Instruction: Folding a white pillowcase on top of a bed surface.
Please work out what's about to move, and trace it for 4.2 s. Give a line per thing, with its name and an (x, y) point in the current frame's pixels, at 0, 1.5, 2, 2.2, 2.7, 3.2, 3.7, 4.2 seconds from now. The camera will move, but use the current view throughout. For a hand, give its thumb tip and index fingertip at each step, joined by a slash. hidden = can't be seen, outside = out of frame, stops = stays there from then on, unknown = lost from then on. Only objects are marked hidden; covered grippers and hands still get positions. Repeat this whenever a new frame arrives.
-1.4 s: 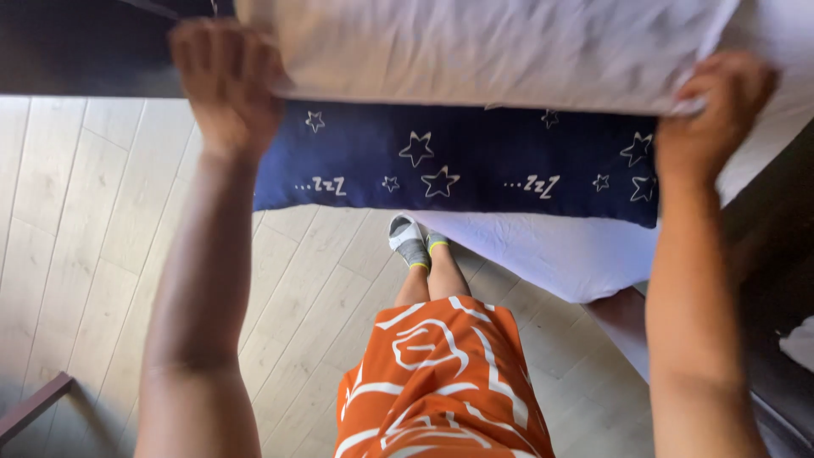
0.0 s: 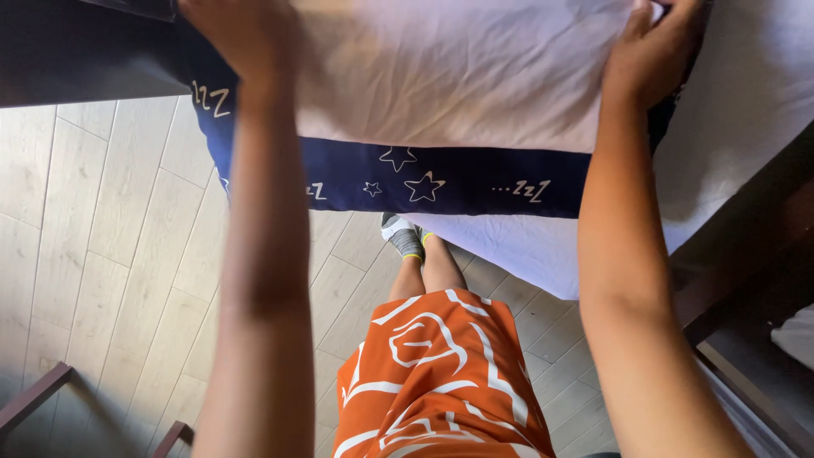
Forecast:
white pillowcase: (452, 74) (436, 72) (422, 77) (439, 77) (437, 76) (692, 31) (440, 88) (430, 98)
right hand: (646, 4)/outside (526, 59)/(556, 13) (561, 60)/(594, 21) (552, 60)/(589, 17) (592, 56)/(631, 45) (676, 53)/(704, 28) (613, 119)/(594, 91) (512, 69)/(567, 37)

